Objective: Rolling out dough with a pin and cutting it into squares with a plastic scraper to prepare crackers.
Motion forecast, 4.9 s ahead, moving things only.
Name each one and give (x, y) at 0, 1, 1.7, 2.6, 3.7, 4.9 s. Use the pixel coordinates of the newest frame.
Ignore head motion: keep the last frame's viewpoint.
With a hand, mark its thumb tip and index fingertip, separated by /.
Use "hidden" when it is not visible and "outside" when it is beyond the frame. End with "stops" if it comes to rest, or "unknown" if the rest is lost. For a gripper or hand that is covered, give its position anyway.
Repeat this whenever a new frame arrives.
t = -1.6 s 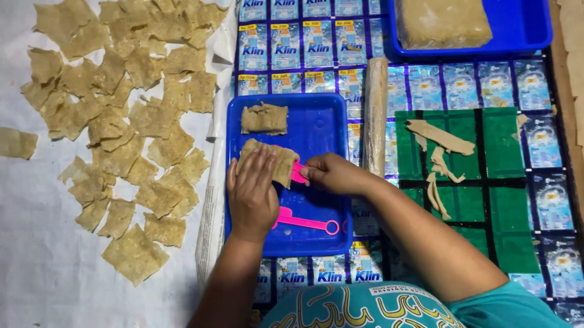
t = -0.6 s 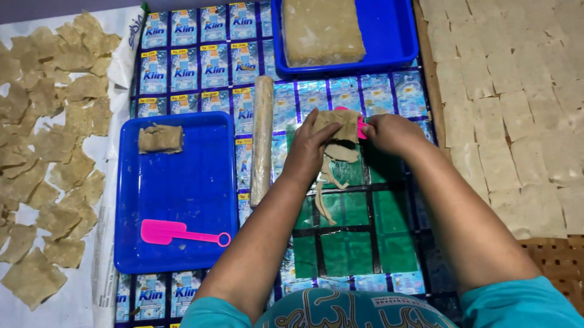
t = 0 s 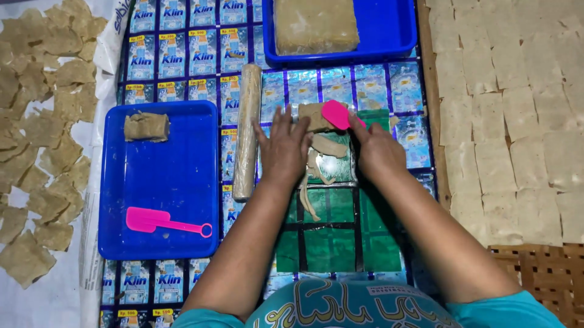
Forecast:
pink plastic scraper: (347, 119) (339, 152) (312, 160) (298, 207) stops
plastic-wrapped rolling pin: (247, 132) (240, 129) (239, 131) (327, 158) (327, 142) (319, 132)
bunch of dough scrap strips: (319, 159) (310, 143) (293, 140) (293, 140) (293, 140) hidden
left hand: (310, 136)/(310, 122) (259, 173)/(263, 164) (251, 170)/(233, 147) (302, 174)/(299, 150) (302, 163)/(291, 137) (287, 123)/(281, 125)
right hand: (367, 148)/(352, 116) (353, 159)/(351, 154) (325, 173)/(312, 149) (356, 171)/(354, 145) (348, 153)/(355, 126) (346, 109)/(358, 113)

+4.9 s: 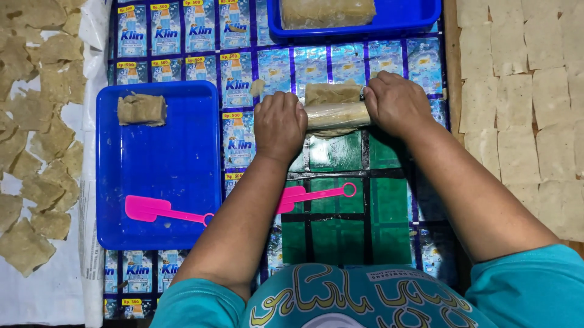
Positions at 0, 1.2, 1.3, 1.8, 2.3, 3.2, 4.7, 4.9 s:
plastic-wrapped rolling pin: (335, 116) (328, 120) (329, 118) (329, 136) (332, 157) (328, 136) (335, 160) (333, 157)
left hand: (301, 105)/(294, 107) (298, 108)/(285, 88) (296, 102)/(283, 82) (298, 140)/(289, 116) (299, 177)/(289, 150) (299, 131)/(297, 109) (293, 157)/(289, 135) (294, 153)/(287, 129)
right hand: (365, 91)/(377, 95) (354, 96)/(371, 64) (354, 90)/(374, 55) (351, 130)/(367, 99) (351, 178)/(370, 141) (347, 135)/(369, 99) (428, 133)/(432, 127) (365, 154)/(384, 135)

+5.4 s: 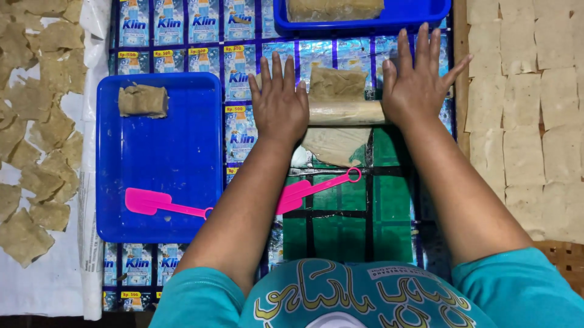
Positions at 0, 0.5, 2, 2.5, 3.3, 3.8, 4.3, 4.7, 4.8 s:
pink plastic scraper: (315, 189) (315, 189) (315, 189) (315, 189) (315, 189) (315, 189) (308, 198) (322, 214) (324, 218)
plastic-wrapped rolling pin: (343, 113) (343, 117) (337, 113) (338, 145) (336, 102) (335, 134) (319, 121) (274, 107) (273, 108)
left hand: (302, 85)/(287, 58) (300, 101)/(285, 72) (301, 93)/(283, 68) (305, 160)/(292, 129) (300, 71)/(279, 42) (302, 142)/(297, 115) (291, 170)/(272, 151) (269, 160)/(269, 144) (268, 160)/(266, 144)
right hand: (386, 61)/(405, 32) (380, 78)/(387, 49) (377, 74)/(388, 40) (371, 146)/(388, 112) (366, 50)/(386, 16) (365, 130)/(376, 95) (322, 211)/(315, 202) (334, 219)/(325, 203) (331, 223)/(330, 205)

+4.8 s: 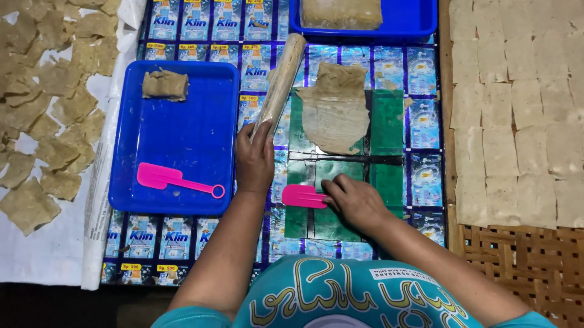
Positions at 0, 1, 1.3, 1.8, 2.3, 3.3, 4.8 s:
pink plastic scraper: (318, 198) (396, 132) (382, 132) (349, 131) (386, 155) (370, 145) (319, 155)
right hand: (325, 199)/(324, 183) (401, 137)/(400, 135) (389, 135)/(387, 134) (352, 134)/(351, 132) (384, 160)/(395, 159) (369, 152)/(377, 150) (318, 162)/(325, 160)

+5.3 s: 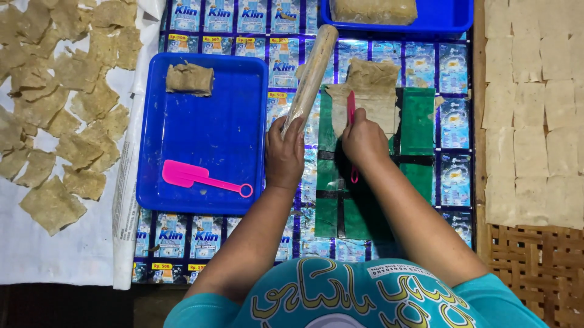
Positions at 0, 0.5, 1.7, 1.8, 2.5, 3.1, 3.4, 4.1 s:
pink plastic scraper: (351, 120) (419, 150) (387, 148) (403, 148) (411, 167) (419, 136) (438, 117) (417, 99)
right hand: (351, 126)/(356, 123) (418, 153)/(420, 163) (386, 162)/(389, 150) (402, 160)/(408, 152) (411, 166)/(404, 170) (421, 128)/(415, 134) (444, 126)/(444, 115) (428, 98)/(423, 98)

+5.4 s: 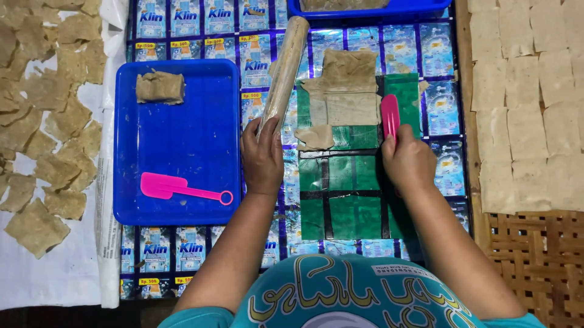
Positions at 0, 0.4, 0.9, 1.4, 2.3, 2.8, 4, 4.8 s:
pink plastic scraper: (391, 133) (392, 134) (420, 146) (395, 117) (408, 117) stops
thin cut dough square: (352, 108) (352, 108) (352, 108) (357, 106) (335, 89) (411, 158) outside outside
left hand: (277, 134)/(277, 118) (278, 134)/(278, 118) (277, 133)/(280, 122) (368, 139)/(349, 103) (329, 91)/(330, 86) (386, 138)/(387, 143) (485, 193)/(489, 191) (491, 194)/(491, 193)
right hand: (389, 139)/(399, 142) (391, 140)/(399, 145) (422, 158)/(411, 143) (393, 115)/(396, 120) (374, 122)/(361, 113) (453, 154)/(438, 148) outside outside

